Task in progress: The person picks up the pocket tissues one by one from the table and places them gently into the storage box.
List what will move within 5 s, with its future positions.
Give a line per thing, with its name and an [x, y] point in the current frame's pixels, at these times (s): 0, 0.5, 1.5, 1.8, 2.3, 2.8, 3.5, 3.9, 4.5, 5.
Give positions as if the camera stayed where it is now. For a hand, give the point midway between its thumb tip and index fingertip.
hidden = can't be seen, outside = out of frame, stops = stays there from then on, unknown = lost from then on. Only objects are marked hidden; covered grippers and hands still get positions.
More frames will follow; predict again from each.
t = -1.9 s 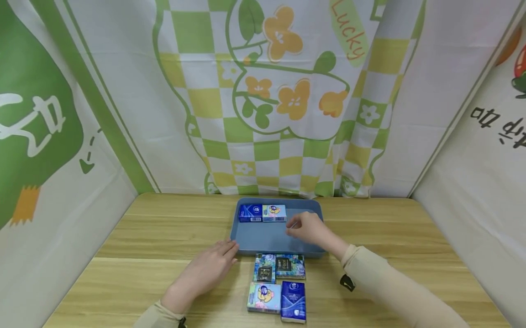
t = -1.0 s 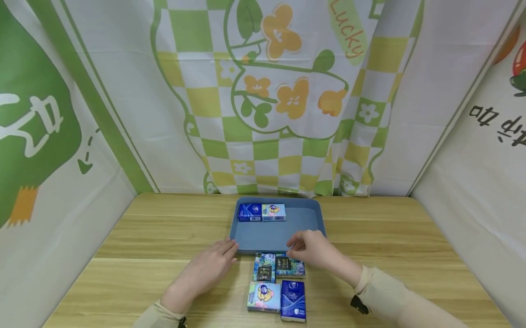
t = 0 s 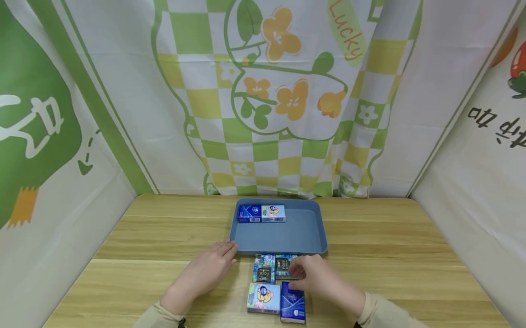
right hand: [281, 278] [284, 287] [283, 289] [285, 289] [286, 289] [286, 290] [285, 292] [284, 292] [288, 289] [291, 278]

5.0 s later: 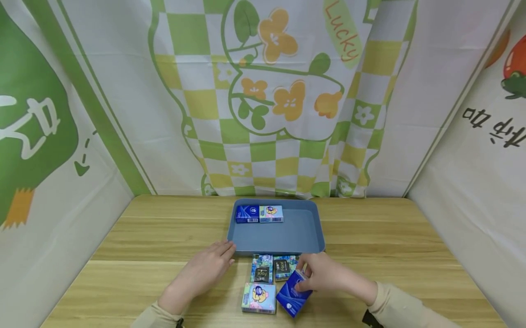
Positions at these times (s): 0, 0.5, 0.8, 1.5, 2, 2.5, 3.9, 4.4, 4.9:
dark blue pocket tissue pack: [294, 293] [296, 277] [297, 267] [296, 246] [297, 232] [298, 224] [298, 212] stops
right hand: [289, 278] [291, 264] [292, 255] [293, 235] [293, 223] [295, 215] [296, 207] stops

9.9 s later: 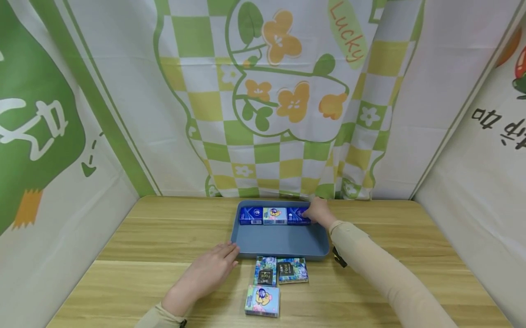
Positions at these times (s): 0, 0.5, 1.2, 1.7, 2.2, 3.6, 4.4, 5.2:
right hand: [297, 210] [297, 210] [296, 207] [298, 210] [297, 209] [295, 234] [296, 248] [294, 263]

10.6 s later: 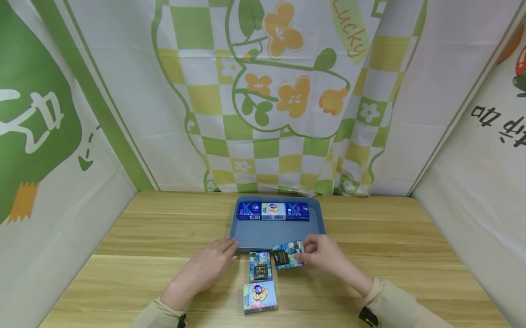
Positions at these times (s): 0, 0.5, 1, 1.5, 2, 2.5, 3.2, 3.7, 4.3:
blue-green floral tissue pack with black label: [288, 254] [286, 245] [284, 238] [278, 232] [274, 228] [269, 225] [263, 222] [259, 222] [257, 222]
right hand: [290, 251] [287, 241] [284, 233] [279, 227] [274, 224] [269, 225] [265, 222] [262, 221] [258, 220]

